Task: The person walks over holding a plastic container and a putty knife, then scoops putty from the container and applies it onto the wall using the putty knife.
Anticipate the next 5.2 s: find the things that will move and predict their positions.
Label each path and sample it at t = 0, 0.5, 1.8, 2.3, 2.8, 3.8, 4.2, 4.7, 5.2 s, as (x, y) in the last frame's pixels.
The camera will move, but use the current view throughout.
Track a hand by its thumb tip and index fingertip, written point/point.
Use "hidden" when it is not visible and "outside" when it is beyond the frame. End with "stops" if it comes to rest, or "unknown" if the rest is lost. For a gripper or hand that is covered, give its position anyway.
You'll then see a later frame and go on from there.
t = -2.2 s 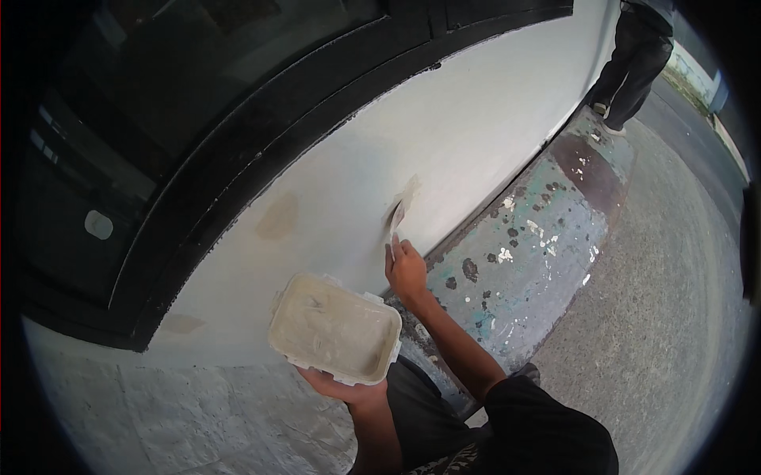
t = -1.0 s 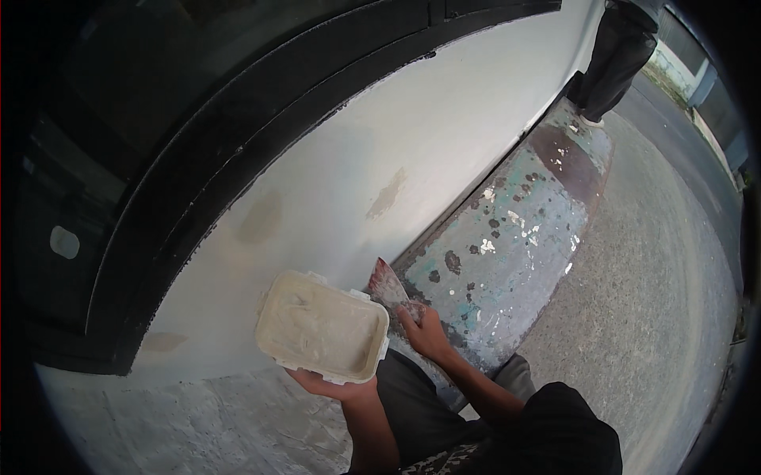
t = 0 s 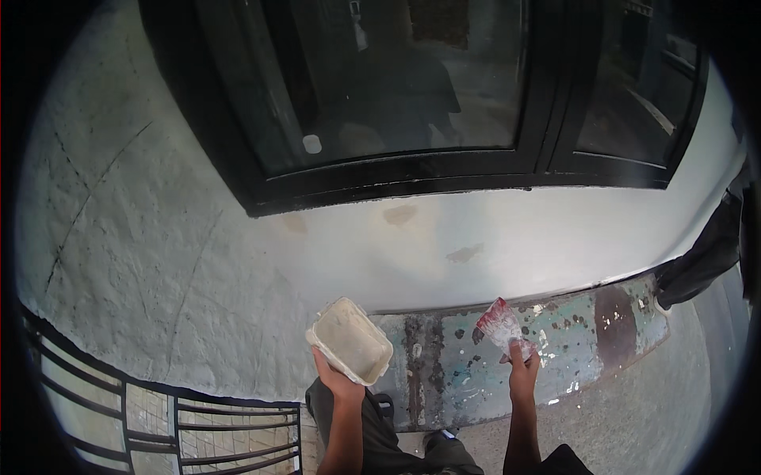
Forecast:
cream plastic putty container: (350, 341) (314, 399) (382, 348) (393, 345) (415, 345) (391, 350) (401, 336) (411, 341) (415, 342)
red-stained putty knife: (503, 329) (430, 347) (482, 340) (460, 359) (464, 360) (447, 369) (455, 362) stops
left hand: (310, 348)/(326, 325) (284, 419)/(293, 388) (341, 351)/(362, 327) (355, 343)/(379, 324) (378, 340)/(403, 329) (354, 351)/(372, 326) (361, 337)/(380, 310) (376, 340)/(394, 315) (377, 341)/(395, 316)
right hand: (513, 343)/(510, 345) (446, 356)/(441, 356) (495, 364)/(495, 333) (487, 370)/(482, 353) (486, 369)/(479, 357) (476, 371)/(468, 359) (478, 367)/(469, 356) (477, 375)/(472, 361) (478, 376)/(474, 359)

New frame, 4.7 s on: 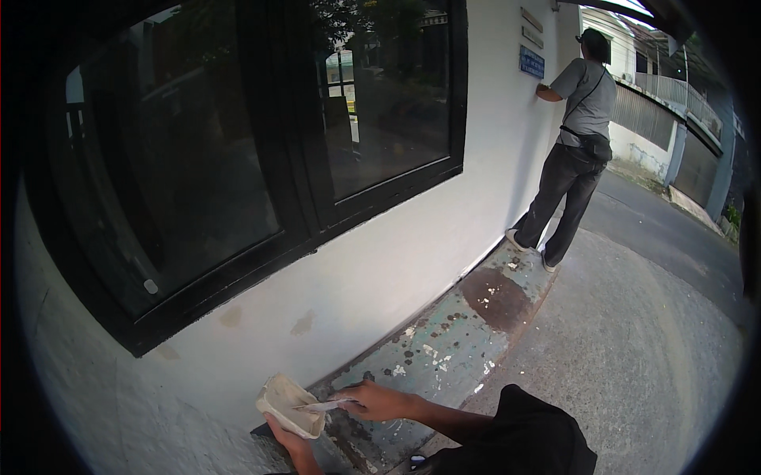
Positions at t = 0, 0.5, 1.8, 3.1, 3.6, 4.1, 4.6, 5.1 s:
cream plastic putty container: (290, 406) (292, 406) (289, 411) hidden hidden (303, 426) (291, 404) (285, 413)

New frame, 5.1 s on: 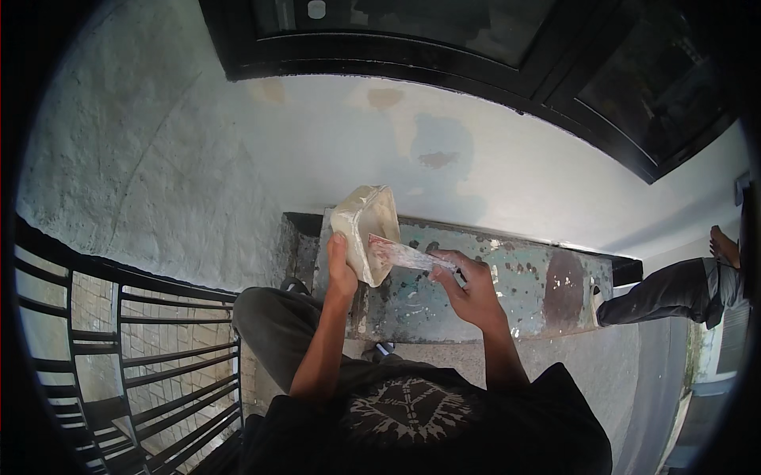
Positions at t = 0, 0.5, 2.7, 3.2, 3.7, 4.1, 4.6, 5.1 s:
red-stained putty knife: (410, 258) (422, 263) (411, 261) (415, 264) (408, 261) (420, 239) (422, 258) (437, 249)
left hand: (333, 232)/(356, 217) (343, 238)/(367, 225) (317, 236)/(345, 213) (336, 254)/(353, 222) (339, 242)/(349, 216) (328, 231)/(349, 209) (329, 234)/(353, 211) (332, 236)/(353, 215)
right hand: (435, 273)/(430, 257) (443, 280)/(440, 265) (439, 280)/(433, 263) (435, 280)/(435, 265) (433, 270)/(421, 265) (446, 254)/(434, 250) (441, 280)/(435, 264) (459, 274)/(449, 259)

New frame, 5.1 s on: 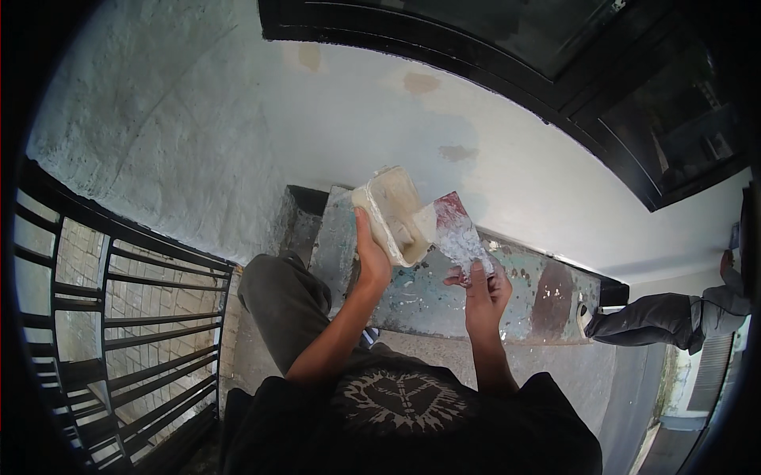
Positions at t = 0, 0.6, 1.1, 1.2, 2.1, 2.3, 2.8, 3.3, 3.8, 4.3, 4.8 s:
cream plastic putty container: (391, 216) (396, 216) (410, 214) (409, 213) (409, 219) (406, 218) (408, 220) (402, 219) (397, 218) (405, 223) (384, 228)
red-stained putty knife: (459, 237) (458, 243) (462, 247) (457, 247) (471, 244) (458, 248) (458, 247) (457, 244) (444, 255) (475, 237) (446, 240)
left hand: (354, 210)/(375, 193) (361, 211)/(380, 196) (376, 208)/(401, 197) (375, 208)/(400, 196) (373, 213)/(397, 199) (371, 214)/(395, 199) (374, 214)/(398, 200) (368, 215)/(389, 199) (369, 225)/(386, 204) (369, 220)/(390, 203) (350, 223)/(373, 208)
right hand: (478, 265)/(469, 250) (468, 269)/(465, 253) (475, 272)/(462, 272) (475, 271)/(460, 271) (476, 275)/(470, 275) (474, 276)/(472, 274) (475, 271)/(470, 269) (481, 267)/(467, 265) (469, 273)/(454, 275) (495, 263)/(484, 262) (479, 267)/(464, 257)

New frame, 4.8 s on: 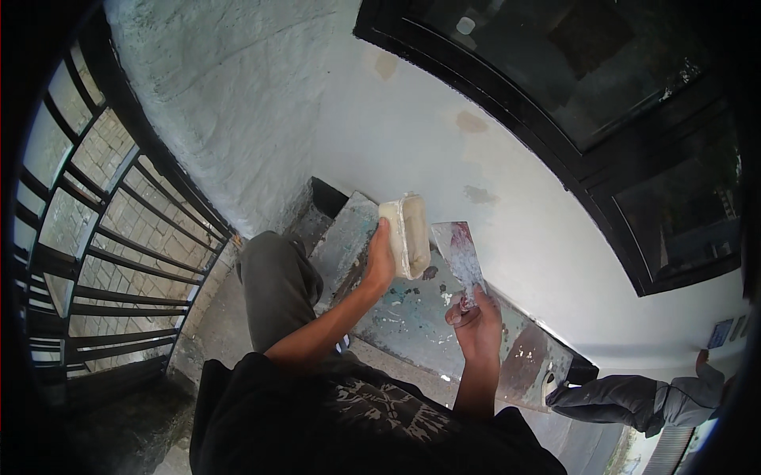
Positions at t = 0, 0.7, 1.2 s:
cream plastic putty container: (404, 236) (231, 172) (296, 139)
red-stained putty knife: (460, 259) (401, 246) (438, 253)
left hand: (378, 220)/(399, 216) (186, 186)/(203, 155) (255, 139)/(277, 116)
right hand: (482, 289)/(471, 278) (413, 271)/(402, 258) (450, 273)/(429, 265)

